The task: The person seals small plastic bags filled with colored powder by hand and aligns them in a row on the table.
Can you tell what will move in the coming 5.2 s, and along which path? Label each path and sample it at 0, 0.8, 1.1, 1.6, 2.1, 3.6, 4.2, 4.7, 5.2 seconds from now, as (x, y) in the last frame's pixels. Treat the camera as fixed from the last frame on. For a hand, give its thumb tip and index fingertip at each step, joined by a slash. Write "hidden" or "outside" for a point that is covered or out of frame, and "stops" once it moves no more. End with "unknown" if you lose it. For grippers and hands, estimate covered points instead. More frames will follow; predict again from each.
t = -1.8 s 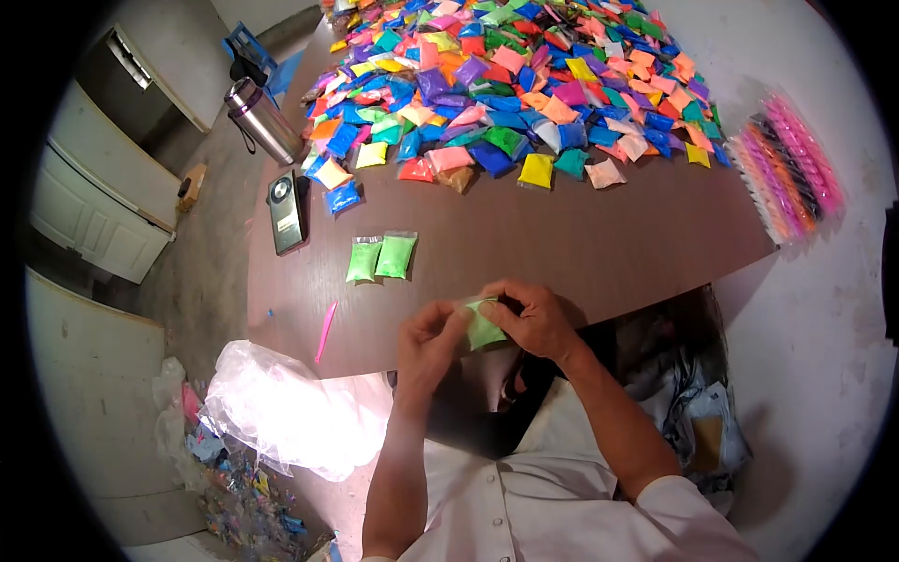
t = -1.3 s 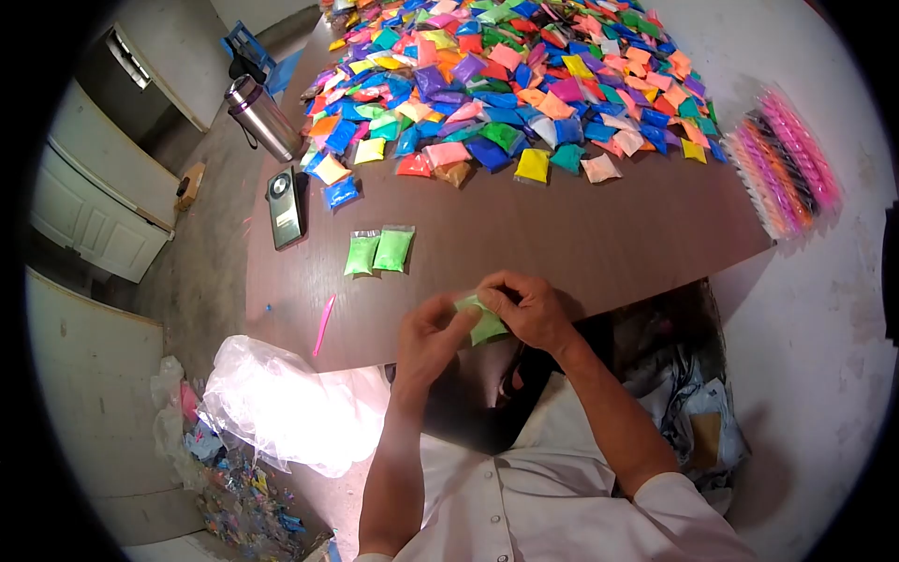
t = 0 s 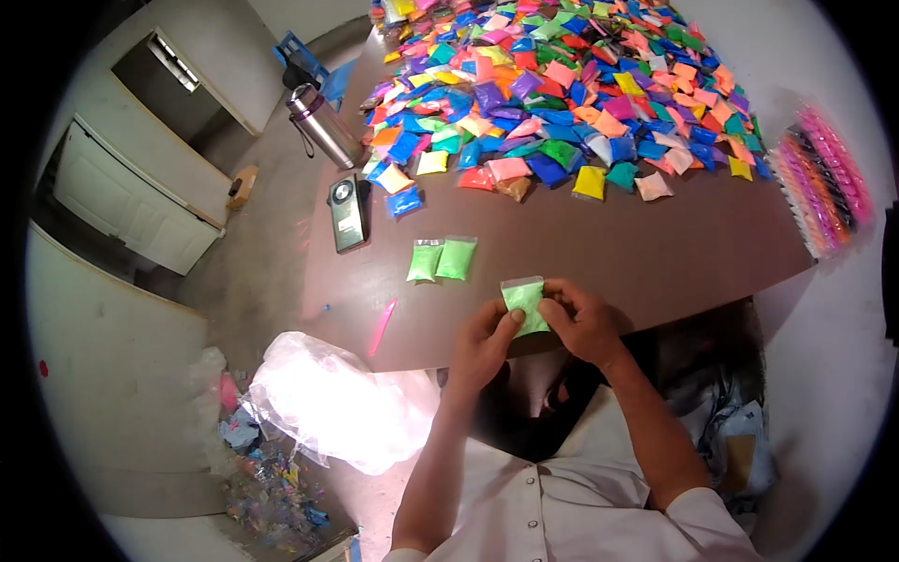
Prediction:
small bag of light green powder: (525, 305) (398, 262) stops
small bag of light green powder: (471, 125) (471, 125) (471, 125) (471, 125) (471, 125) (453, 155) (541, 292) (547, 299) (548, 308)
left hand: (518, 312)/(520, 305) (389, 258)/(386, 258) (396, 255)/(387, 253) (467, 278)/(457, 252) (476, 280)/(461, 254) (446, 156)/(444, 163) (535, 302)/(537, 289) (550, 309)/(548, 300) (548, 312)/(547, 302)
right hand: (542, 304)/(540, 295) (543, 301)/(543, 290) (545, 301)/(545, 290) (545, 301)/(543, 293) (546, 301)/(544, 292) (543, 302)/(543, 291) (554, 286)/(553, 276) (557, 285)/(553, 280) (553, 286)/(552, 287)

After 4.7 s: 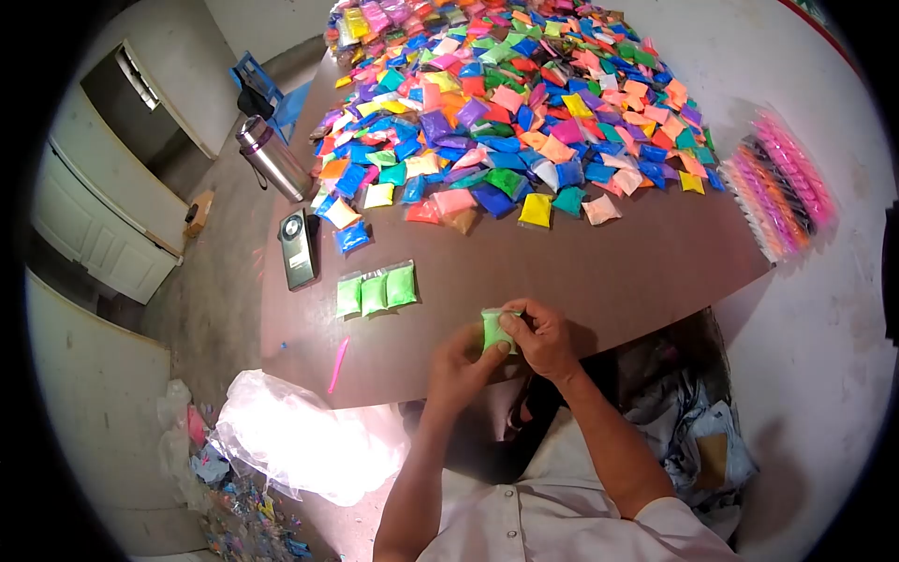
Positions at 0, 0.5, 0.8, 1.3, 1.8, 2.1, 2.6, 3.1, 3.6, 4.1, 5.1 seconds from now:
small bag of light green powder: (496, 332) (501, 339) (499, 346) (495, 352) (490, 335) (489, 336) (483, 326) (510, 342) (466, 441) (460, 460) (457, 446)
left hand: (498, 342)/(497, 332) (497, 345)/(496, 334) (487, 337)/(488, 330) (481, 330)/(482, 332) (489, 332)/(489, 337) (488, 333)/(487, 341) (489, 339)/(482, 333) (490, 356)/(498, 347) (459, 433)/(456, 423) (456, 447)/(455, 438) (451, 445)/(444, 431)
right hand: (504, 318)/(500, 313) (500, 319)/(499, 320) (497, 321)/(495, 323) (495, 327)/(496, 323) (502, 320)/(500, 317) (501, 321)/(499, 319) (493, 329)/(504, 314) (520, 340)/(511, 322) (477, 431)/(467, 419) (470, 445)/(463, 438) (476, 426)/(467, 422)

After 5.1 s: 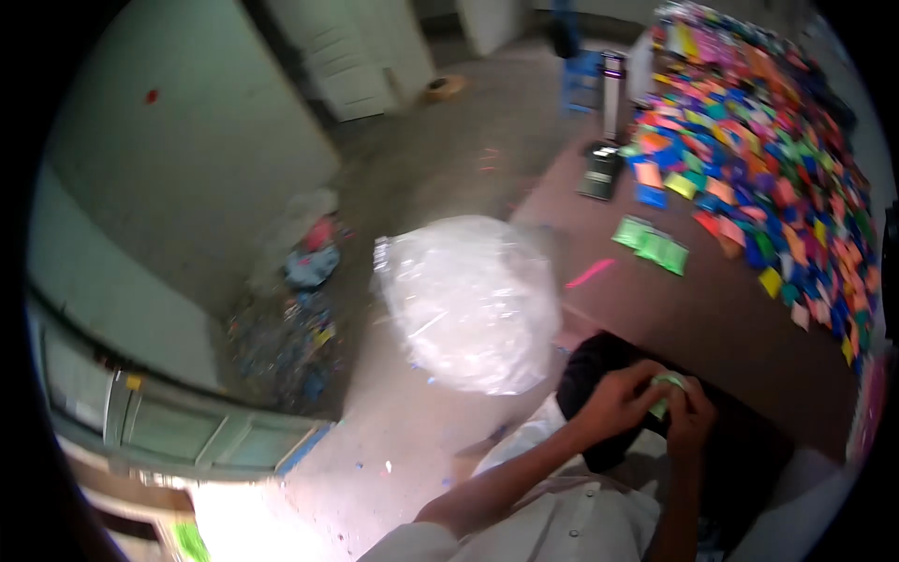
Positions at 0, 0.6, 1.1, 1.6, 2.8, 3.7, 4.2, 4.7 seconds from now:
small bag of light green powder: (664, 392) (716, 327) (716, 327) (713, 325) (707, 338) (709, 323) stops
left hand: (663, 388)/(662, 375) (711, 327)/(706, 331) (711, 334)/(706, 330) (708, 329)/(705, 326) (706, 321)/(705, 322) (706, 312)/(703, 310) stops
right hand: (675, 391)/(669, 383) (721, 334)/(722, 318) (724, 327)/(720, 320) (721, 327)/(717, 316) (716, 330)/(715, 325) (708, 333)/(713, 323) stops

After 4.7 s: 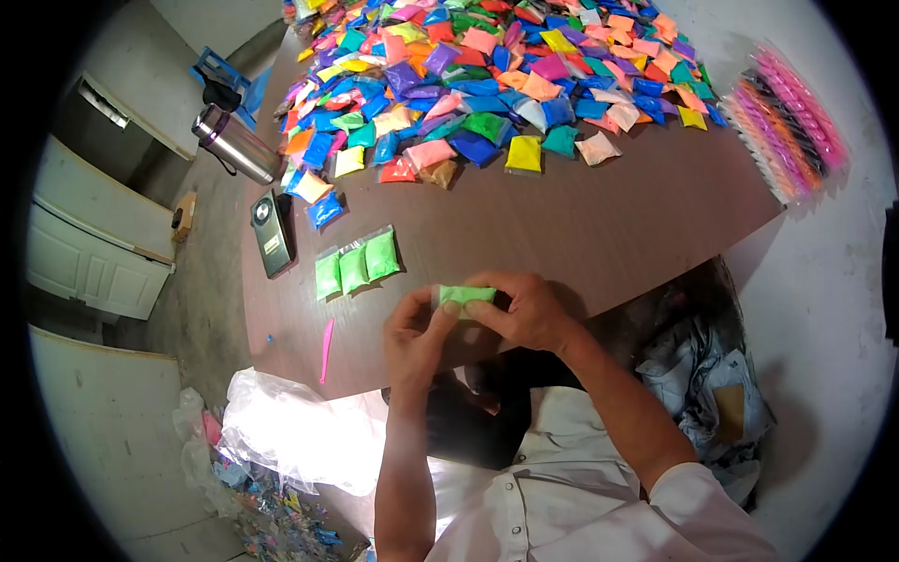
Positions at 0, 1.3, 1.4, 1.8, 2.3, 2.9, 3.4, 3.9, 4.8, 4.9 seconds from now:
left hand: (451, 302)/(449, 296) (447, 301)/(446, 297) (445, 303)/(445, 299) (445, 304)/(444, 298) (440, 302)/(442, 308) (448, 302)/(446, 307) (450, 307)/(448, 314) (458, 310)/(460, 306) (477, 308)/(470, 292) (471, 309)/(467, 293)
right hand: (471, 313)/(466, 293) (473, 306)/(467, 286) (471, 306)/(465, 286) (470, 305)/(465, 293) (470, 314)/(467, 301) (471, 298)/(470, 282) (472, 299)/(467, 281) (476, 296)/(472, 286) (478, 288)/(476, 274) (478, 291)/(475, 276)

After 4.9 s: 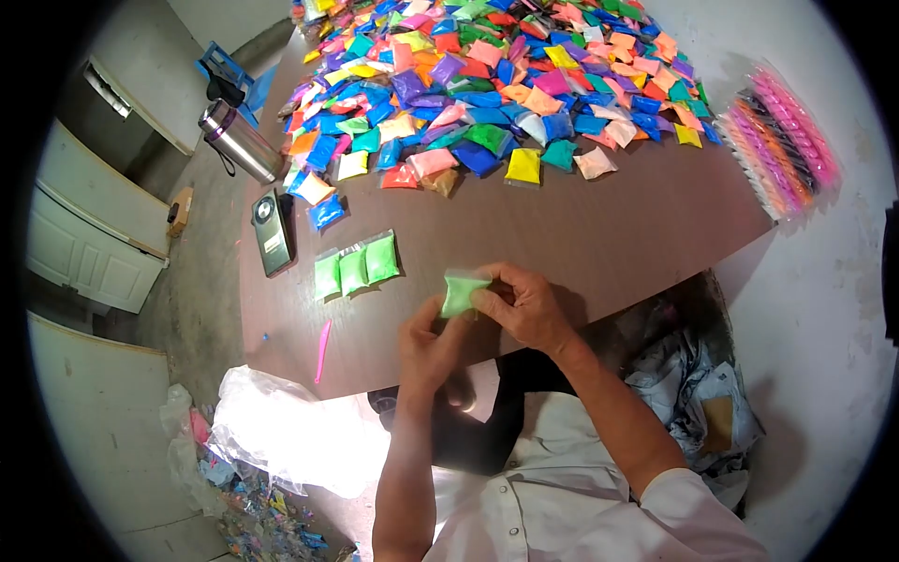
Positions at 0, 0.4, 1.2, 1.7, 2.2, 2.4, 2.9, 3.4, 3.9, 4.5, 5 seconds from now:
small bag of light green powder: (465, 294) (465, 295) (467, 303) (467, 314) (469, 307) (464, 309) (464, 302) (467, 297) (463, 316) (466, 321) (473, 332)
pink plastic spatula: (322, 353) (322, 353) (322, 353) (322, 353) (322, 353) (322, 353) (322, 353) (322, 353) (355, 354) (400, 356) (430, 357)
left hand: (469, 314)/(464, 298) (461, 307)/(461, 295) (459, 308)/(459, 297) (455, 304)/(459, 297) (461, 306)/(462, 299) (458, 309)/(460, 300) (463, 311)/(459, 295) (466, 315)/(459, 297) (353, 346)/(335, 334) (404, 387)/(397, 365) (427, 370)/(426, 362)
right hand: (476, 297)/(474, 282) (476, 298)/(474, 283) (473, 301)/(472, 290) (473, 306)/(470, 295) (474, 298)/(471, 290) (472, 301)/(469, 291) (475, 302)/(470, 285) (477, 295)/(471, 277) (472, 309)/(463, 279) (481, 351)/(475, 326) (499, 357)/(485, 345)

